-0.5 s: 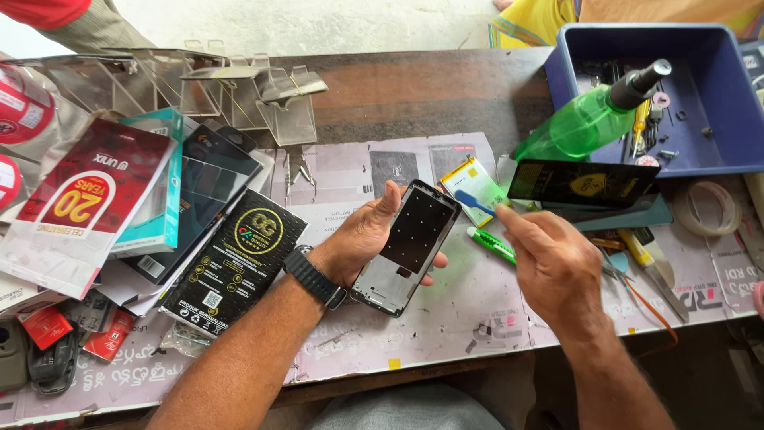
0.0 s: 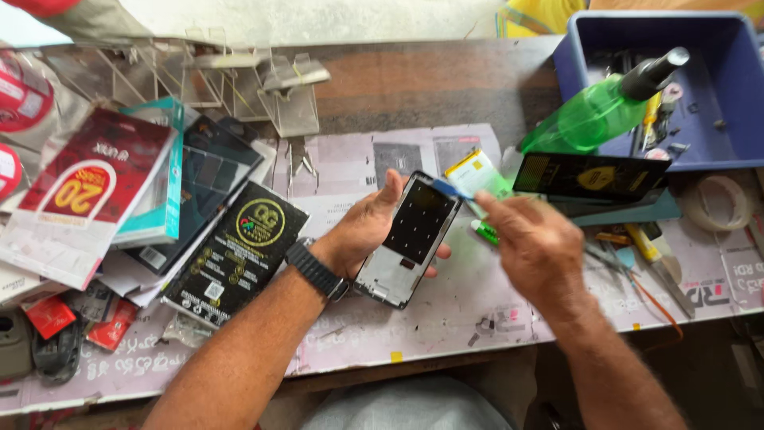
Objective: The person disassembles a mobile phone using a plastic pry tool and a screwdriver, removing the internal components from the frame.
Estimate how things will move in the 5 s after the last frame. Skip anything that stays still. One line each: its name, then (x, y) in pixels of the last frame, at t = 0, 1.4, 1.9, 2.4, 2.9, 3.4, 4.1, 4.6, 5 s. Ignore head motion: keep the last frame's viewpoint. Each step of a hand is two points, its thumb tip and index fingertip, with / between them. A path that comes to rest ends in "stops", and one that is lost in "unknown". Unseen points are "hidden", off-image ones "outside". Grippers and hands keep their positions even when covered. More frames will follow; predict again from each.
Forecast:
blue toothbrush: (473, 204) (427, 296) (471, 243) (493, 289) (518, 265) stops
green spray bottle: (597, 113) (597, 113) (597, 113) (597, 113) (597, 113) (597, 113) (598, 99) (567, 313) (528, 332)
left hand: (386, 173)/(446, 198) (408, 187)/(435, 196) (413, 186)/(441, 197) (409, 182)/(441, 191) (395, 180)/(431, 199) (406, 178)/(438, 195) (415, 178)/(448, 190) stops
right hand: (491, 217)/(479, 192) (450, 296)/(413, 286) (503, 249)/(477, 235) (505, 294)/(501, 277) (418, 86)/(415, 46) (441, 261)/(440, 224) (583, 95)/(687, 39) (622, 307)/(601, 169) (570, 303)/(518, 197)

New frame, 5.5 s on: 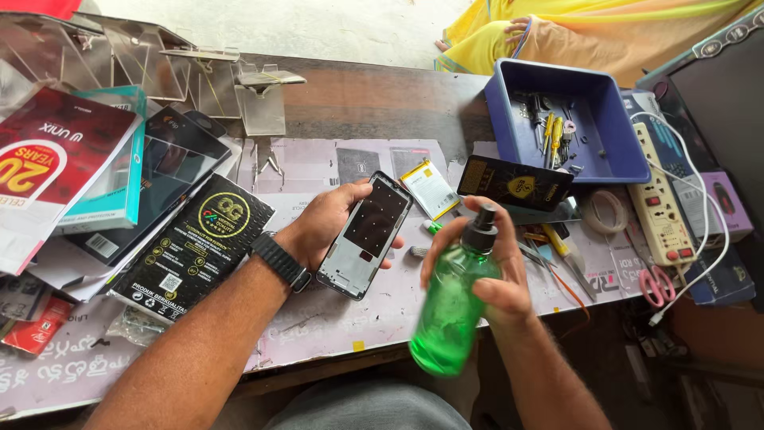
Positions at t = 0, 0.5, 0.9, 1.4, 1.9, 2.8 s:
green spray bottle: (456, 296) (440, 281) (449, 283) (452, 276) (455, 254) (453, 275)
right hand: (479, 287)/(467, 198) (451, 307)/(450, 232) (477, 310)/(503, 240) (415, 277)/(517, 243) (427, 257)/(509, 222) (425, 268)/(460, 196)

